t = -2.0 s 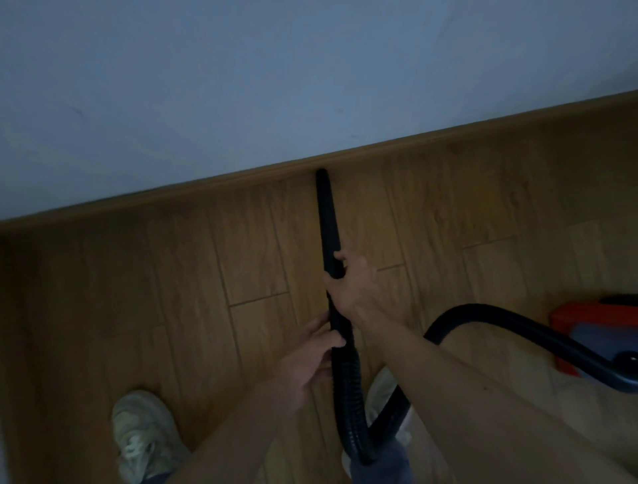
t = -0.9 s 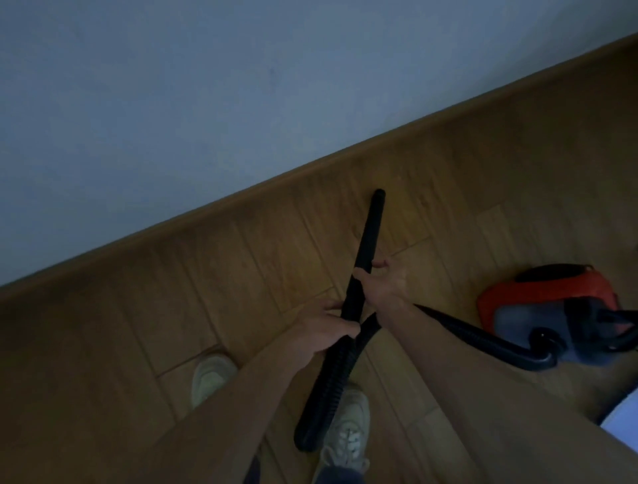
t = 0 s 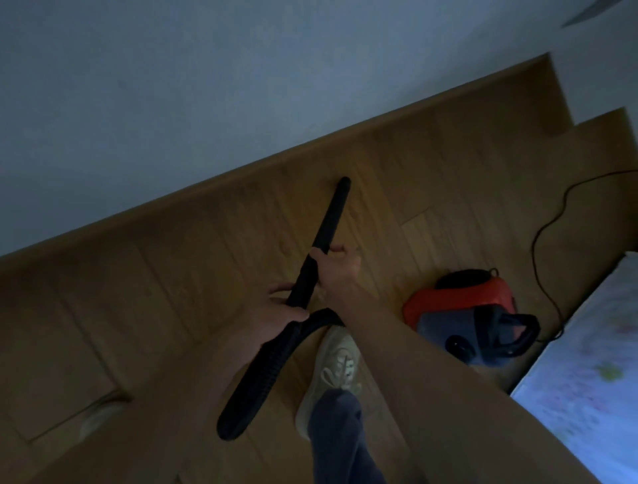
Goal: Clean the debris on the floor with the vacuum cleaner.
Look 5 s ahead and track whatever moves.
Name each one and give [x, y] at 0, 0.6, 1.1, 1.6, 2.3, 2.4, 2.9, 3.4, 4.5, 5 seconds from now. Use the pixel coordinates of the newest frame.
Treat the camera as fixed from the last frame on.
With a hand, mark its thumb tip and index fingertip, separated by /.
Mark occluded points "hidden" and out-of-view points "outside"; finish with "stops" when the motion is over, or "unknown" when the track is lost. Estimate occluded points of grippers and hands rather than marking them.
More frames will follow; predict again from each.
black vacuum hose with wand: [305, 284] [271, 307] [325, 259] [375, 219] [393, 189] [405, 183] [410, 173] [384, 182] [230, 330] [312, 370]
left hand: [313, 310]/[303, 287] [271, 356]/[266, 323] [337, 280]/[327, 259] [394, 225]/[381, 210] [410, 192]/[394, 185] [421, 189]/[404, 181] [424, 181]/[408, 176] [400, 191]/[381, 183] [228, 379]/[226, 350] [303, 430]/[302, 387]
right hand: [309, 248]/[324, 250] [283, 277]/[295, 276] [330, 223]/[339, 224] [382, 191]/[389, 194] [398, 163]/[404, 166] [409, 162]/[415, 165] [413, 155]/[421, 158] [386, 163]/[397, 165] [231, 289]/[250, 290] [323, 321]/[335, 325]

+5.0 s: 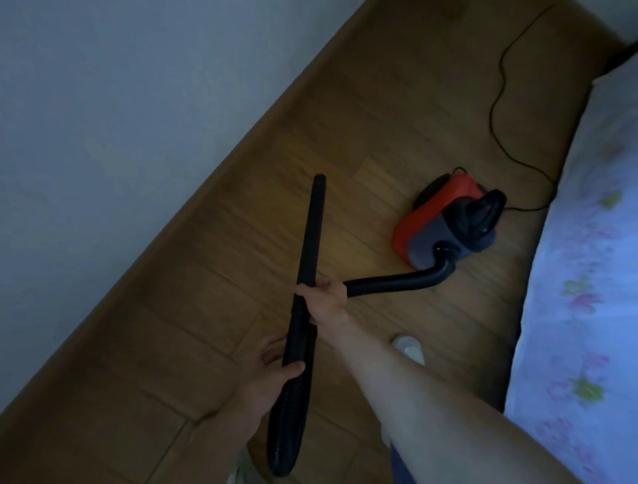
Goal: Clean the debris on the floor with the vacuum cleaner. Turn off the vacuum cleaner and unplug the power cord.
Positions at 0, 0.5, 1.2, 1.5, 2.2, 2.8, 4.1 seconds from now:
black vacuum hose with wand: [300, 324] [423, 355] [565, 375] [560, 331] [509, 264] [489, 257] [493, 264]
left hand: [306, 368]/[296, 340] [437, 421]/[421, 374] [594, 424]/[583, 378] [584, 363]/[563, 325] [536, 271]/[527, 260] [510, 258]/[499, 251] [519, 269]/[507, 260]
right hand: [294, 285]/[308, 283] [444, 313]/[449, 322] [590, 341]/[598, 344] [584, 304]/[595, 303] [520, 242]/[515, 250] [489, 215]/[487, 188] [502, 244]/[502, 246]

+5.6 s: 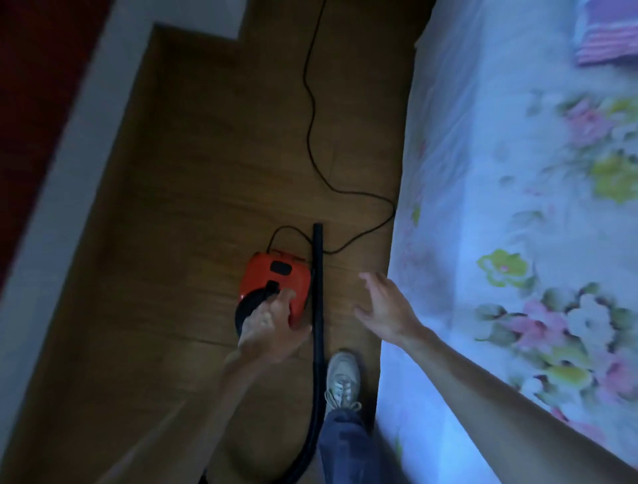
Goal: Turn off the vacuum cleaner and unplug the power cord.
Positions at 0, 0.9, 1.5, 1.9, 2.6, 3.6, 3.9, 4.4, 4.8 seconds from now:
black power cord with plug: [311, 155] [311, 155] [311, 155] [311, 155] [311, 155] [311, 155] [311, 155] [311, 155] outside
left hand: [311, 321]/[296, 293] [375, 152]/outside unknown
right hand: [350, 304]/[360, 275] outside unknown

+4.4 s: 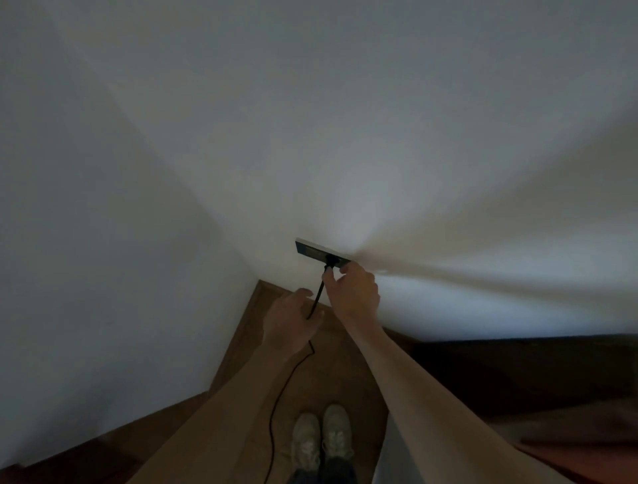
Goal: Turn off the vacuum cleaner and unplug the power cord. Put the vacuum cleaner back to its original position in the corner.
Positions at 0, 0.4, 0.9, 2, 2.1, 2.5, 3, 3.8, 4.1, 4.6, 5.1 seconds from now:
black power cord with plug: [321, 289] [322, 290] [330, 266] [247, 333] [231, 331] [200, 393] outside outside outside outside outside
left hand: [319, 306]/[309, 324] [318, 303]/[315, 318] [318, 310]/[318, 319] [259, 384]/[257, 391] [252, 380]/[247, 388] [247, 429]/[241, 438] outside outside outside outside outside
right hand: [329, 265]/[340, 272] [324, 260]/[331, 277] [324, 261]/[328, 277] [235, 339]/[241, 355] [222, 339]/[229, 355] [190, 409]/[207, 415] outside outside outside outside outside

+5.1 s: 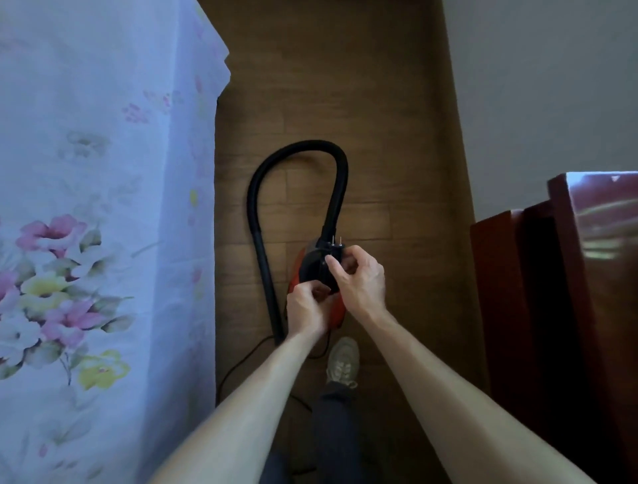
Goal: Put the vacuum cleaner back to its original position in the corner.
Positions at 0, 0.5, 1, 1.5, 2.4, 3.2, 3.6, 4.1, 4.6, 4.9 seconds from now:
black vacuum hose with wand: [257, 237] [257, 237] [257, 237] [257, 237] [262, 241] [242, 63] outside outside outside outside
red and grey vacuum cleaner body: [315, 271] [315, 271] [315, 271] [315, 271] [318, 283] [334, 148] outside outside outside outside
black power cord with plug: [336, 252] [333, 237] [329, 241] [332, 246] [335, 249] [365, 56] outside outside outside outside
left hand: [334, 293]/[334, 295] [329, 272]/[331, 275] [320, 267]/[323, 267] [265, 263]/[269, 269] [271, 253]/[260, 247] [253, 83]/[234, 56] outside outside outside outside
right hand: [329, 256]/[337, 263] [329, 249]/[333, 240] [322, 251]/[331, 245] [321, 258]/[331, 255] [319, 259]/[322, 260] [347, 66]/[357, 83] outside unknown

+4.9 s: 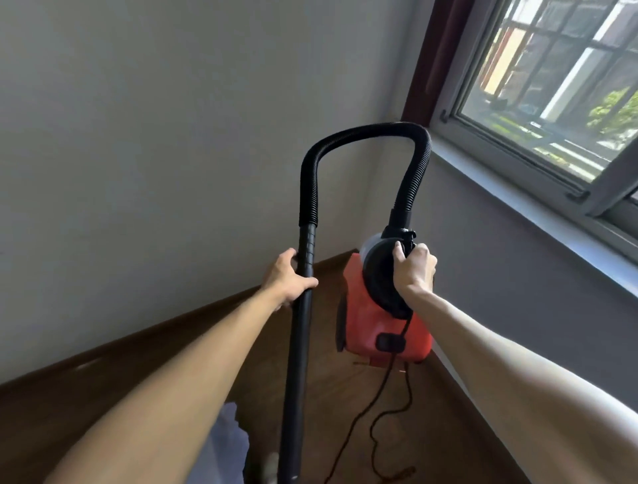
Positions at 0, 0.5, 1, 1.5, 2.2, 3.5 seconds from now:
black vacuum hose with wand: [306, 259] [310, 202] [307, 199] [300, 225] [295, 267] [300, 281]
red and grey vacuum cleaner body: [383, 301] [350, 242] [339, 232] [320, 244] [301, 289] [300, 296]
black power cord with plug: [405, 329] [363, 272] [367, 221] [338, 248] [315, 295] [317, 298]
left hand: [318, 281]/[296, 251] [313, 215]/[305, 195] [310, 213]/[299, 194] [299, 241]/[295, 226] [290, 280]/[296, 269] [295, 288]/[296, 279]
right hand: [399, 241]/[409, 256] [378, 206]/[387, 219] [360, 217]/[366, 226] [335, 243]/[335, 248] [314, 290]/[311, 295] [317, 293]/[316, 297]

